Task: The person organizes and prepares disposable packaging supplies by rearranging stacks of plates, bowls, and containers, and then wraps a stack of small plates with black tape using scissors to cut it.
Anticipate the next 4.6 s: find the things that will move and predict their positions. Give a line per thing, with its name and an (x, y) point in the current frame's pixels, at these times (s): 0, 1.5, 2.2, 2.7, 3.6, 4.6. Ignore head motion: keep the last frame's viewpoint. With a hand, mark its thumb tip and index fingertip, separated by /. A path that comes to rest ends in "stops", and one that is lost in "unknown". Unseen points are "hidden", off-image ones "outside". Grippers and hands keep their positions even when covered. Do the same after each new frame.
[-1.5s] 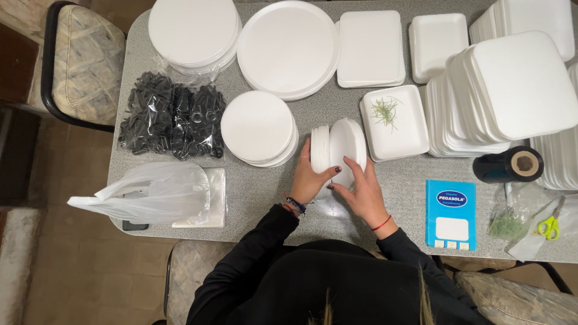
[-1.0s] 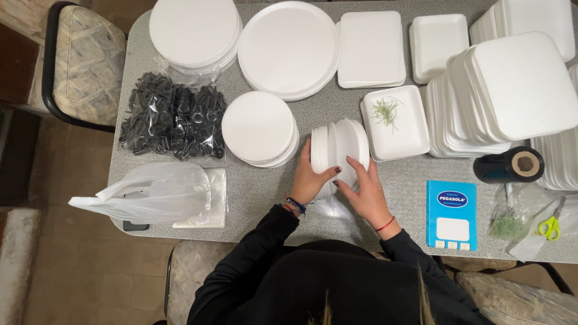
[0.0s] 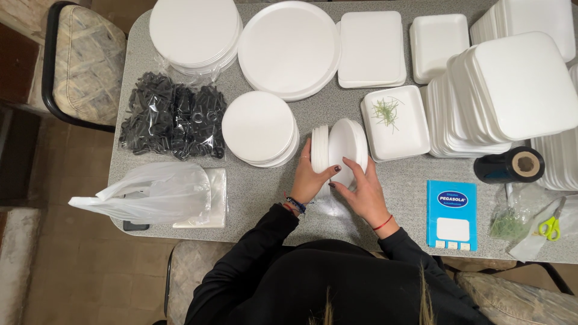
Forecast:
right hand: (334, 185)/(345, 158) (346, 176)/(352, 153) (335, 180)/(346, 155) (336, 178)/(348, 154) (360, 172)/(351, 150) (340, 177)/(346, 157)

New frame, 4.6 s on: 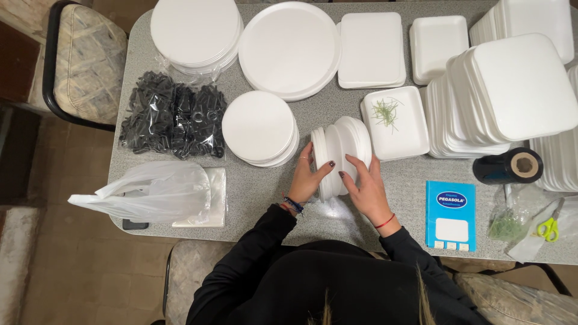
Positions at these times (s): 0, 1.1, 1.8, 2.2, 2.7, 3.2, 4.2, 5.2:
short stack of small white foam plates: (352, 151) (355, 153) (344, 159) (345, 166) (347, 166) (336, 184) stops
handful of small white foam plates: (321, 162) (292, 146) (245, 113) stops
stack of white foam trays with green sprigs: (396, 123) (396, 123) (396, 123) (396, 123) (396, 123) (396, 123) (399, 115) (381, 25)
left hand: (332, 164)/(312, 142) (273, 149)/(255, 120) (247, 129)/(223, 104) (328, 176)/(330, 136) (328, 175)/(319, 142) (322, 185)/(308, 172) (377, 138)/(372, 131) (295, 184)/(283, 168)
right hand: (341, 176)/(348, 156) (365, 172)/(374, 140) (360, 179)/(372, 152) (362, 185)/(365, 158) (362, 185)/(376, 158) (359, 185)/(367, 183) (415, 148)/(412, 147) (393, 51)/(391, 55)

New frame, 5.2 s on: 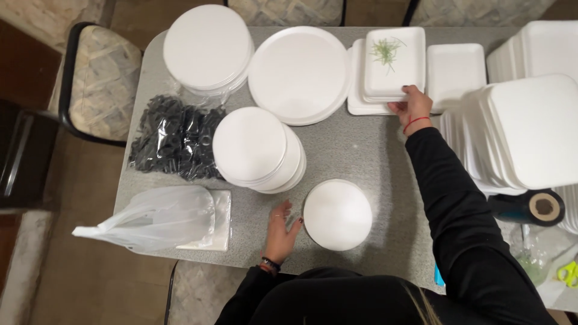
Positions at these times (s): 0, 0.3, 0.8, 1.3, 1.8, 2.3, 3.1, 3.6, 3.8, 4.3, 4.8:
short stack of small white foam plates: (338, 214) (338, 214) (338, 214) (338, 214) (338, 214) (338, 214) (338, 214) (334, 201) (338, 194) (346, 190) (374, 225)
tall stack of small white foam plates: (264, 153) (264, 153) (263, 150) (268, 151) (266, 154) (274, 86) (291, 51) stops
roll of black wrapping tape: (527, 208) (527, 208) (527, 208) (527, 208) (527, 208) (527, 208) (527, 208) (527, 208) (527, 208) (527, 208) (516, 193)
left hand: (300, 221)/(288, 202) (255, 205)/(254, 197) (215, 150)/(205, 143) (217, 168)/(236, 159) (220, 170)/(238, 162) (218, 100)/(237, 90) (245, 70)/(249, 72) (302, 204)/(297, 192) (311, 203)/(308, 186) (310, 196)/(298, 178) (341, 228)/(336, 201)
right hand: (406, 87)/(404, 90) (402, 97)/(427, 96) (311, 140)/(310, 149) (310, 131)/(309, 137) (294, 140)/(294, 141) (312, 76)/(307, 81) (339, 54)/(341, 58) (366, 203)/(375, 200) (364, 200)/(368, 195) (405, 198)/(419, 190) (504, 203)/(546, 170)

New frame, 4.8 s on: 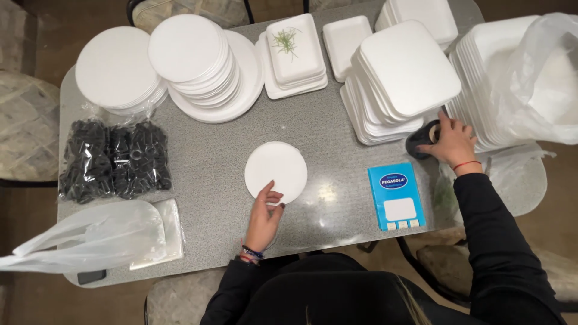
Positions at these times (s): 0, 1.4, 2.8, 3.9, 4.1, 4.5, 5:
roll of black wrapping tape: (428, 140) (293, 170) (299, 167) (303, 184) (305, 182) (305, 190) (313, 190)
left hand: (280, 205)/(269, 181) (288, 178)/(267, 150) (263, 161)/(264, 161) (228, 157)/(228, 154) (228, 156)/(229, 153) (219, 160)/(220, 157) (205, 164)/(209, 160)
right hand: (418, 150)/(441, 113) (314, 181)/(305, 157) (295, 185)/(310, 157) (338, 166)/(302, 161) (335, 160)/(302, 162) (338, 170)/(304, 171) (333, 180)/(314, 180)

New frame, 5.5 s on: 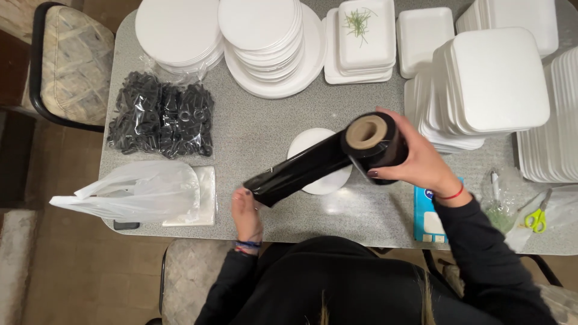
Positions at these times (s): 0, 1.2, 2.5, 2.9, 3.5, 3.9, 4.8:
roll of black wrapping tape: (375, 147) (341, 121) (251, 162) (251, 169) (253, 170) (242, 167) (246, 166)
left hand: (244, 190)/(247, 188) (324, 167)/(326, 28) (243, 164)/(248, 158) (241, 169)/(246, 168) (247, 173)/(239, 162) (260, 173)/(225, 152) (318, 177)/(305, 160)
right hand: (372, 174)/(378, 111) (378, 178)/(441, 37) (355, 168)/(349, 163) (341, 166)/(338, 162) (331, 171)/(329, 167) (332, 170)/(328, 166) (343, 170)/(338, 164)

